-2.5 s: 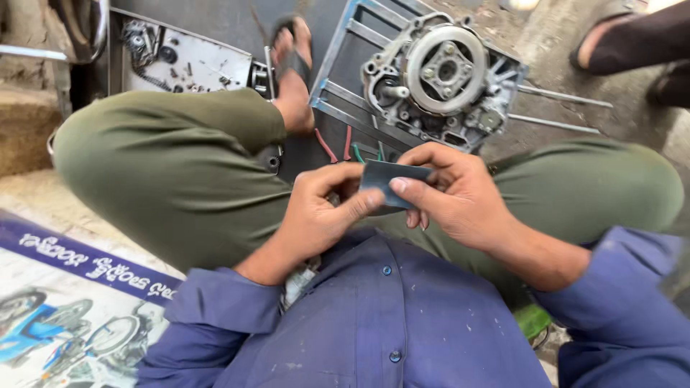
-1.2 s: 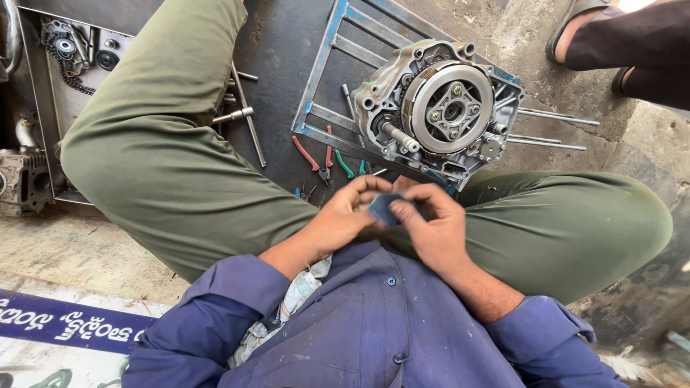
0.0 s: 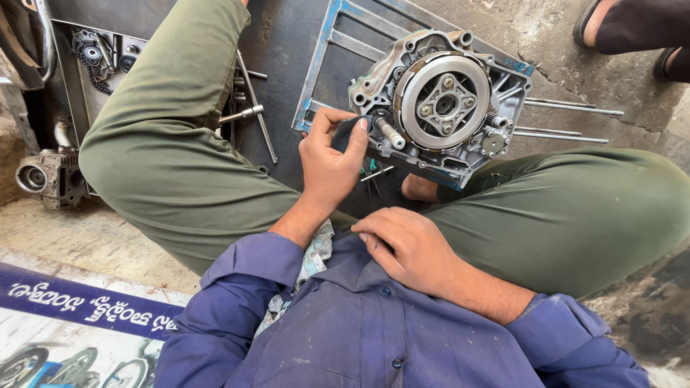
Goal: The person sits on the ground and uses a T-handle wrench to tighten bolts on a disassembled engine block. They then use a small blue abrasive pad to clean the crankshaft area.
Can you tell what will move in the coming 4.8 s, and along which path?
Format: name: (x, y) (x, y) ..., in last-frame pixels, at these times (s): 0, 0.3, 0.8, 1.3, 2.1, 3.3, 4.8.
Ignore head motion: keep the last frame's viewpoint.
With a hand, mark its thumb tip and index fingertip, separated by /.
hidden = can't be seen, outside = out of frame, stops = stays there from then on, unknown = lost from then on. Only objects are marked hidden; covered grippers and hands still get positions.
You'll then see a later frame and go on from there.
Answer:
small blue abrasive pad: (345, 134) (352, 133) (354, 130) (359, 134) (362, 148) (366, 145) (345, 99)
left hand: (363, 122)/(352, 119) (370, 123)/(357, 122) (359, 113)/(356, 123) (372, 122)/(357, 134) (372, 132)/(364, 144) (384, 127)/(370, 138) (361, 73)/(353, 92)
right hand: (365, 240)/(359, 230) (375, 253)/(366, 240) (373, 258)/(364, 244) (374, 264)/(361, 247) (377, 267)/(363, 249) (374, 257)/(362, 241) (362, 210)/(353, 201)

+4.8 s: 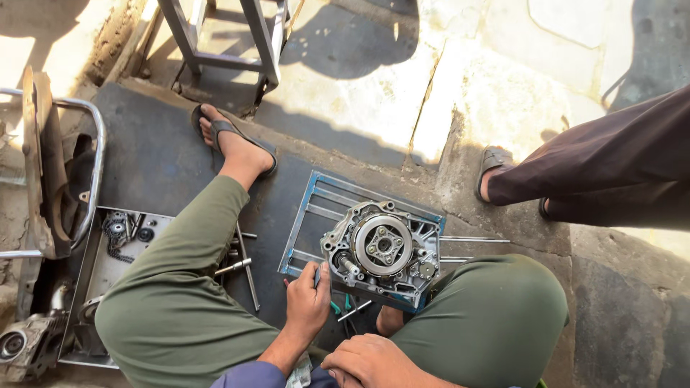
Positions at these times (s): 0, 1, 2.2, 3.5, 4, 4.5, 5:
small blue abrasive pad: (318, 277) (320, 266) (323, 271) (325, 288) (328, 295) (316, 284) (321, 288)
left hand: (329, 257)/(324, 271) (333, 258)/(325, 268) (337, 256)/(325, 270) (338, 270)/(327, 283) (341, 277)/(330, 291) (331, 271)/(320, 287) (337, 267)/(324, 281)
right hand: (339, 377)/(330, 367) (323, 343)/(318, 340) (328, 366)/(327, 360) outside/(324, 380) outside/(322, 381) outside/(322, 381) (326, 385)/(321, 374)

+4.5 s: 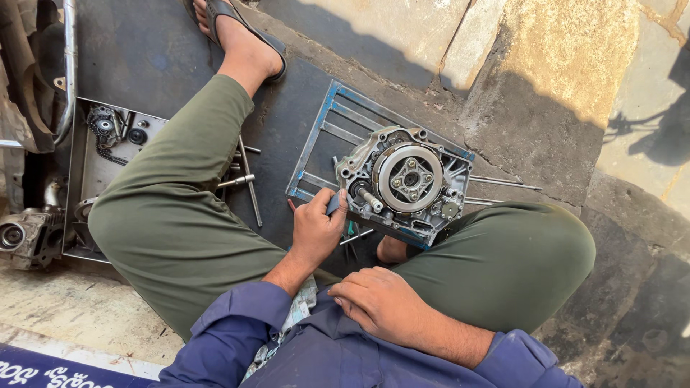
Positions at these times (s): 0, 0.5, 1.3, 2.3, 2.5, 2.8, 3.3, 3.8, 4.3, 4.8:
small blue abrasive pad: (333, 203) (340, 207) (336, 194) (323, 201) (322, 201) (323, 204) (334, 221) (324, 205) (320, 212) (294, 197)
left hand: (351, 191)/(337, 206) (359, 187)/(342, 201) (358, 187)/(341, 201) (350, 180)/(345, 200) (346, 183)/(341, 198) (343, 192)/(331, 205) (347, 203)/(335, 213) (342, 198)/(331, 210) (334, 189)/(324, 201) (300, 174)/(308, 195)
right hand: (342, 306)/(334, 294) (337, 298)/(333, 288) (337, 298)/(333, 289) (327, 270)/(323, 261) (324, 292)/(320, 282) (324, 307)/(318, 295) (328, 308)/(320, 295) (328, 308)/(321, 296) (329, 308)/(321, 295) (340, 257)/(346, 201)

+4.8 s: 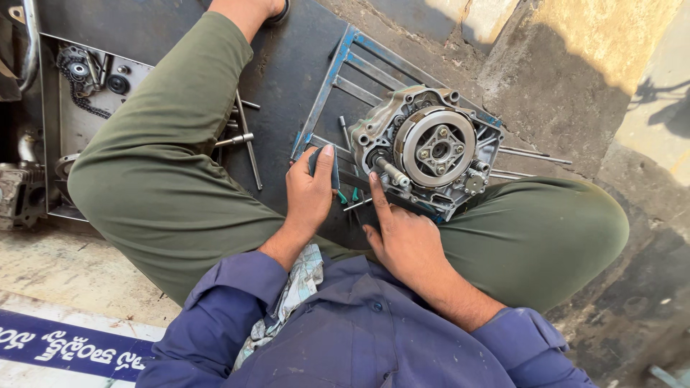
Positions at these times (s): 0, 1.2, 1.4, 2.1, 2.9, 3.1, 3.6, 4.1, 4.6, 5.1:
small blue abrasive pad: (322, 166) (373, 219) (360, 196) (367, 194) (362, 198) (377, 208) (564, 188) (579, 176) (547, 179) (518, 182)
engine crankcase with clutch: (427, 150) (427, 150) (427, 150) (427, 150) (427, 150) (427, 150) (427, 150) (427, 150) (417, 158) (423, 126)
blue metal frame stand: (392, 125) (392, 125) (392, 125) (392, 125) (392, 125) (392, 125) (392, 125) (392, 125) (390, 141) (390, 117)
left hand: (331, 139)/(337, 163) (376, 215)/(367, 224) (367, 193)/(362, 200) (354, 180)/(353, 190) (392, 130)/(399, 109) (400, 129)/(405, 109) (400, 121)/(397, 105) (386, 82)/(373, 87) (358, 63)/(362, 98) (321, 96)/(338, 124)
right hand: (368, 232)/(379, 171) (379, 207)/(382, 193) (377, 199)/(370, 179) (365, 207)/(369, 183) (382, 213)/(373, 182) (391, 223)/(383, 194) (570, 178)/(577, 158) (615, 149)/(614, 134) (511, 133)/(496, 128) (508, 51)/(492, 44)

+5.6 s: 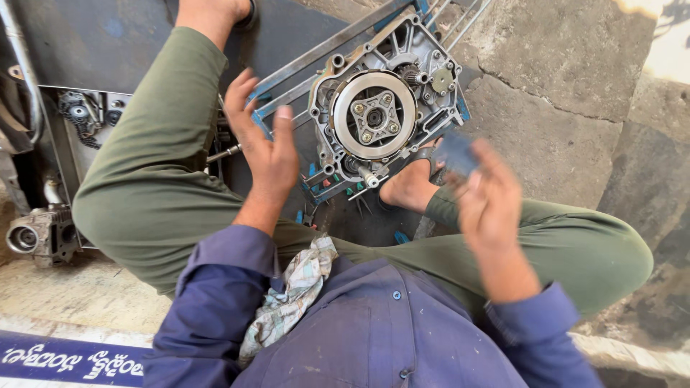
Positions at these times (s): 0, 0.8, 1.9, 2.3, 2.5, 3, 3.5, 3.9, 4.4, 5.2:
small blue abrasive pad: (457, 153) (410, 187) (383, 207) (391, 203) (395, 195) (397, 194) (403, 191) (377, 205) (377, 206) (421, 192)
engine crankcase with clutch: (383, 102) (378, 111) (381, 130) (384, 130) (383, 129) (387, 122) (391, 121) (395, 115) (387, 120) (400, 124)
left hand: (292, 82)/(240, 33) (355, 128)/(333, 78) (358, 142)/(337, 84) (362, 140)/(340, 82) (362, 140)/(340, 82) (363, 136)/(341, 79) (366, 134)/(344, 78) (372, 128)/(349, 72) (361, 135)/(340, 82) (375, 122)/(349, 61)
right hand: (476, 154)/(470, 116) (404, 151)/(404, 147) (370, 170)/(389, 154) (371, 165)/(397, 151) (373, 165)/(404, 150) (376, 162)/(411, 136) (381, 161)/(417, 138) (377, 163)/(411, 139) (374, 168)/(409, 148) (426, 162)/(426, 145)

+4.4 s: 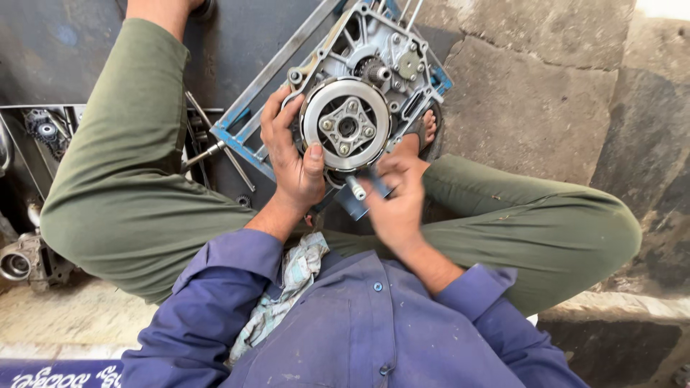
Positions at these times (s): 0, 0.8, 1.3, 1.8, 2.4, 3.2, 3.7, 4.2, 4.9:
small blue abrasive pad: (361, 197) (407, 175) (383, 193) (377, 188) (371, 181) (374, 181) (360, 192) (378, 181) (361, 197)
engine crankcase with clutch: (359, 101) (374, 108) (349, 101) (347, 100) (360, 94) (362, 100) (362, 100) (363, 102) (354, 101)
left hand: (329, 123)/(300, 65) (336, 108)/(299, 40) (337, 136)/(291, 68) (338, 133)/(291, 70) (349, 122)/(296, 52) (347, 130)/(300, 65) (348, 127)/(301, 64) (352, 126)/(303, 57) (342, 134)/(295, 68)
right hand: (353, 155)/(388, 129) (409, 142)/(407, 123) (371, 168)/(382, 159) (357, 164)/(366, 153) (359, 161)/(355, 156) (365, 166)/(362, 161) (363, 170)/(360, 166) (369, 162)/(367, 156) (351, 158)/(351, 153)

